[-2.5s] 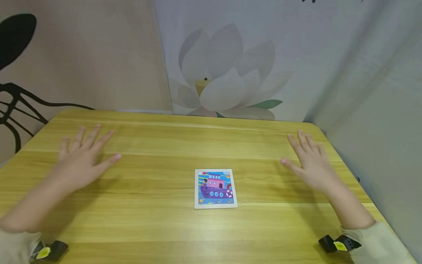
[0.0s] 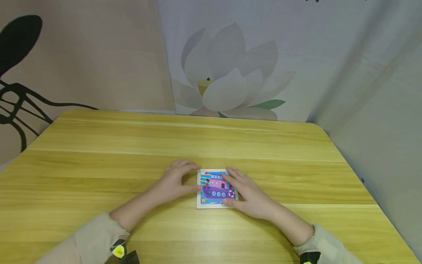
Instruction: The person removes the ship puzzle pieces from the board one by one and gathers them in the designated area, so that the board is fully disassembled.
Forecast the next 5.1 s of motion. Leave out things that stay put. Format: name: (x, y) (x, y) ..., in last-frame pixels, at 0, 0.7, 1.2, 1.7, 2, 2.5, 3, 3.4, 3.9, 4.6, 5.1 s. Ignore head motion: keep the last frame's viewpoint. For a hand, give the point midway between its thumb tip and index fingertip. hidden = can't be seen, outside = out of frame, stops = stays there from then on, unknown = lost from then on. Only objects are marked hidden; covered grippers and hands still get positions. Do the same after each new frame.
striped corner puzzle piece with child's head: (206, 177) (206, 177) (206, 177) (205, 177) (206, 177) (206, 175) (205, 173) (199, 169) (176, 166) (150, 166) (140, 165)
left hand: (198, 178) (203, 179) (203, 179) (203, 178) (203, 178) (204, 177) (200, 171) (194, 166) (172, 163) (146, 161) (136, 160)

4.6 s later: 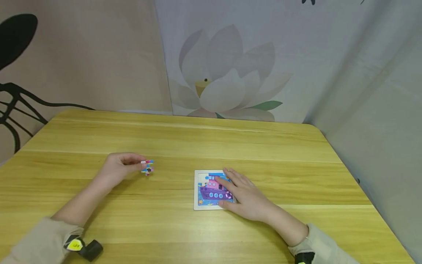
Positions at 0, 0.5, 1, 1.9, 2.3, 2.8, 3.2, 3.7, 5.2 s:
striped corner puzzle piece with child's head: (147, 167) (137, 166) (134, 168) stops
left hand: (143, 162) (133, 161) (130, 165) (130, 164) (139, 161) (163, 166) (179, 169) (196, 174) (204, 179)

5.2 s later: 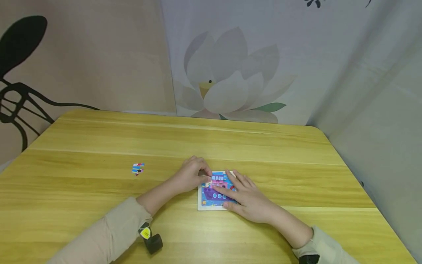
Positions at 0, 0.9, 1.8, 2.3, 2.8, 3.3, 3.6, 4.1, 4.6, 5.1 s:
blue and pink puzzle piece with cabin windows: (218, 178) (219, 179) (215, 172) (200, 169) (183, 169) (166, 166) (161, 166) (160, 168) stops
left hand: (208, 179) (213, 178) (209, 170) (194, 166) (176, 167) (160, 164) (155, 163) (154, 165) stops

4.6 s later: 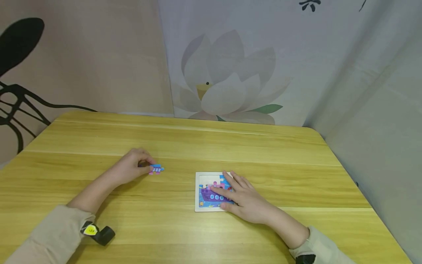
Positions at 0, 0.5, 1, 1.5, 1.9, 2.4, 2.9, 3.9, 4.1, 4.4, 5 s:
left hand: (151, 167) (151, 168) (150, 167) (157, 164) (170, 167) (196, 174) (212, 179) (219, 184) (219, 184) (221, 179) (220, 176)

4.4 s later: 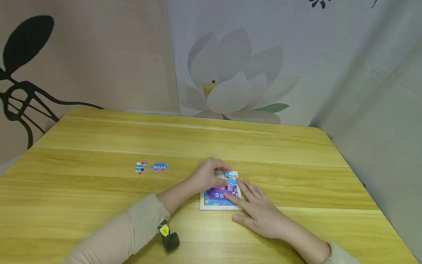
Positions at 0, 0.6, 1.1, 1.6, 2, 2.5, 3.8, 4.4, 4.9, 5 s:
blue sky corner puzzle piece: (231, 177) (231, 178) (224, 175) (206, 176) (192, 171) (182, 168) stops
left hand: (227, 178) (225, 174) (219, 171) (203, 171) (189, 166) (178, 163) (177, 165) (178, 162) (186, 168) (188, 170)

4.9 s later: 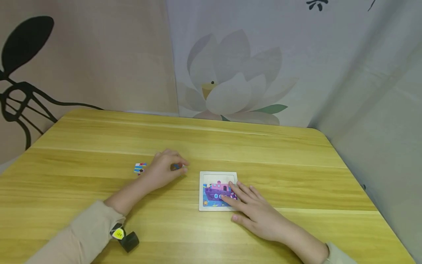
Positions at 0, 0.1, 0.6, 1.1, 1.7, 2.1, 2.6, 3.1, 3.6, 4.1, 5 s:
purple ship bow puzzle piece: (208, 191) (208, 191) (208, 191) (208, 191) (209, 189) (208, 189) (209, 189) (208, 188) (209, 184) (195, 173) (149, 176)
left hand: (185, 168) (187, 171) (200, 183) (205, 190) (205, 191) (205, 190) (206, 190) (205, 190) (204, 182) (189, 171) (144, 173)

